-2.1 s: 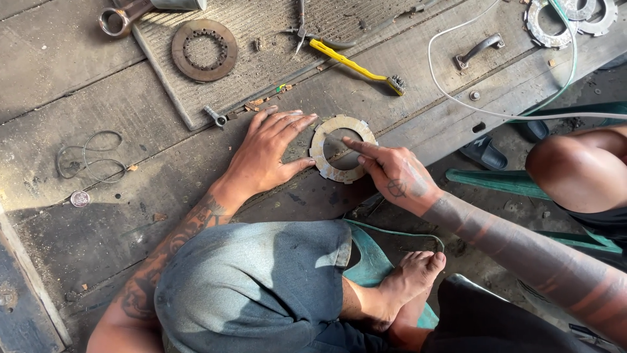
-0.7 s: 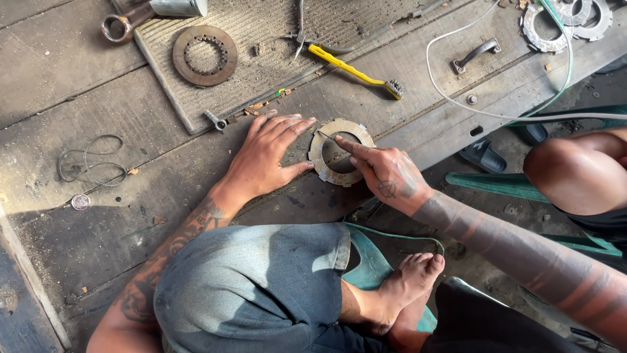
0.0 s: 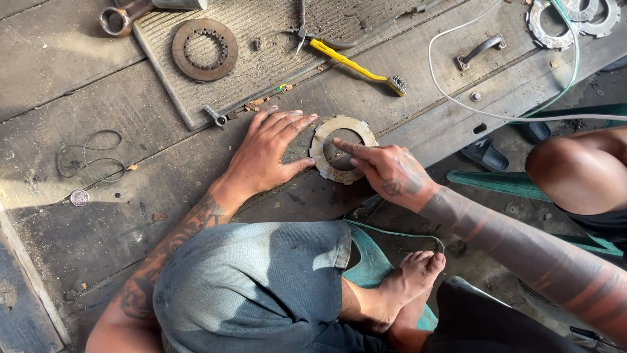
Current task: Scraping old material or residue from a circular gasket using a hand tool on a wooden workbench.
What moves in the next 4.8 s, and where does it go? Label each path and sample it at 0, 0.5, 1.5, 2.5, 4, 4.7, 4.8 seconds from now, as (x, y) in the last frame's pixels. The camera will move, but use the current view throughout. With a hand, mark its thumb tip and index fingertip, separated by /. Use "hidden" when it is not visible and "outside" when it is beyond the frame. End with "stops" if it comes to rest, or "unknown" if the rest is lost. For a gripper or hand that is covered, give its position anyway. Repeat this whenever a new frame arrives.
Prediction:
small thin screwdriver: (349, 152) (352, 153) (357, 148) (373, 150) (372, 170) (374, 164) (376, 164)
left hand: (318, 164)/(315, 116) (313, 166)/(315, 117) (316, 162)/(315, 118) (325, 190)/(334, 137) (320, 172)/(323, 119) (323, 186)/(332, 141) (322, 183)/(328, 145)
right hand: (352, 161)/(337, 144) (355, 163)/(340, 147) (364, 155)/(349, 142) (374, 163)/(367, 142) (379, 171)/(372, 172) (379, 175)/(378, 170) (382, 175)/(377, 169)

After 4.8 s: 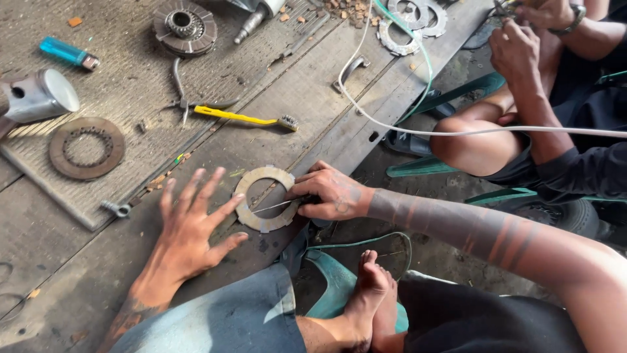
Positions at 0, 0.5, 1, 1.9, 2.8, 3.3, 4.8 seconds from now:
small thin screwdriver: (289, 202) (293, 191) (289, 158) (263, 192) (265, 198) stops
left hand: (246, 236)/(242, 198) (251, 231)/(247, 186) (254, 226)/(240, 167) (252, 224)/(259, 187) (252, 225)/(257, 187) (253, 224)/(255, 187) (252, 219)/(259, 190)
right hand: (297, 211)/(292, 206) (293, 191)/(285, 186) (299, 162)/(296, 162) (280, 209)/(271, 194) (280, 217)/(275, 201) (282, 228)/(278, 200) (269, 216)/(263, 193)

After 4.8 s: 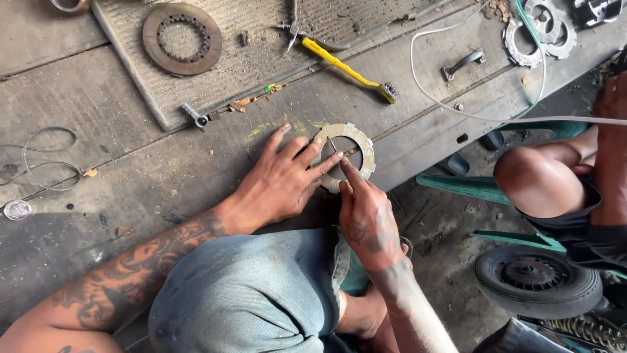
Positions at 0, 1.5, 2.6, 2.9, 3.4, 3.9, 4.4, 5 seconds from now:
yellow wire brush: (349, 71) (391, 101) (358, 135) (343, 138) (324, 154) (330, 149) (331, 150) (396, 180)
small thin screwdriver: (344, 165) (372, 44) stops
left hand: (325, 182)/(340, 155) (329, 201)/(341, 185) (334, 228)/(345, 197) (333, 228)/(347, 197) (332, 226)/(341, 204) (333, 228)/(341, 202) (333, 221)/(337, 204) (332, 195)/(334, 178)
right hand: (343, 185)/(341, 159) (403, 126)/(417, 111) (359, 135)/(352, 122) (348, 143)/(339, 126) (334, 159)/(317, 145) (341, 157)/(324, 141) (338, 162)/(325, 153) (390, 186)/(382, 170)

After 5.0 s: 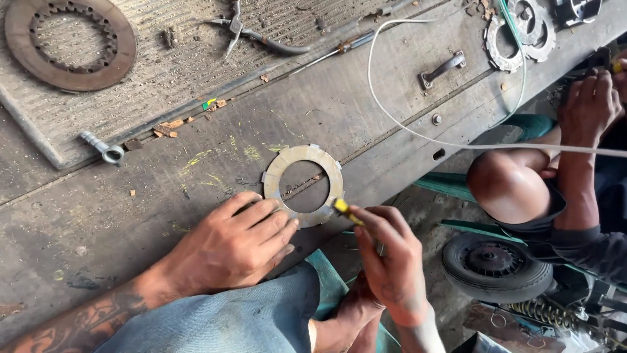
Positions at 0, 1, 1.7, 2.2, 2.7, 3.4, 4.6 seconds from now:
yellow wire brush: (367, 225) (391, 217) (385, 212) (381, 215) (371, 224) (385, 215) (399, 194)
right hand: (360, 227)/(351, 208) (366, 212)/(349, 194) (364, 205)/(347, 191) (358, 212)/(343, 203) (352, 224)/(334, 211) (362, 224)/(335, 213) (377, 208)/(348, 205)

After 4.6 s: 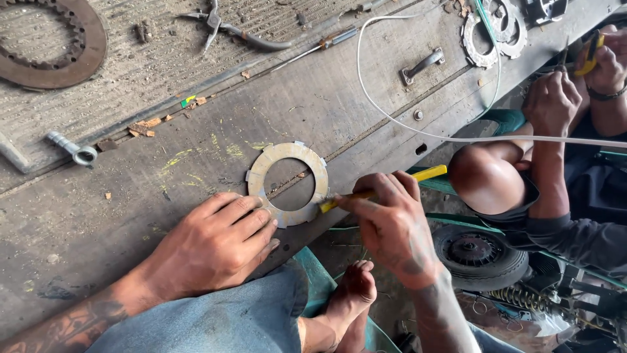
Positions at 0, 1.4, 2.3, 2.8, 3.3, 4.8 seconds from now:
yellow wire brush: (383, 189) (375, 196) (353, 196) (337, 169) (351, 177) (339, 178)
left hand: (275, 241)/(273, 223) (278, 266)/(291, 211) stops
right hand: (363, 204)/(333, 202) (351, 209)/(326, 203) (342, 200)/(317, 186) (332, 171)/(309, 149) (340, 178)/(320, 168) (335, 180)/(314, 160)

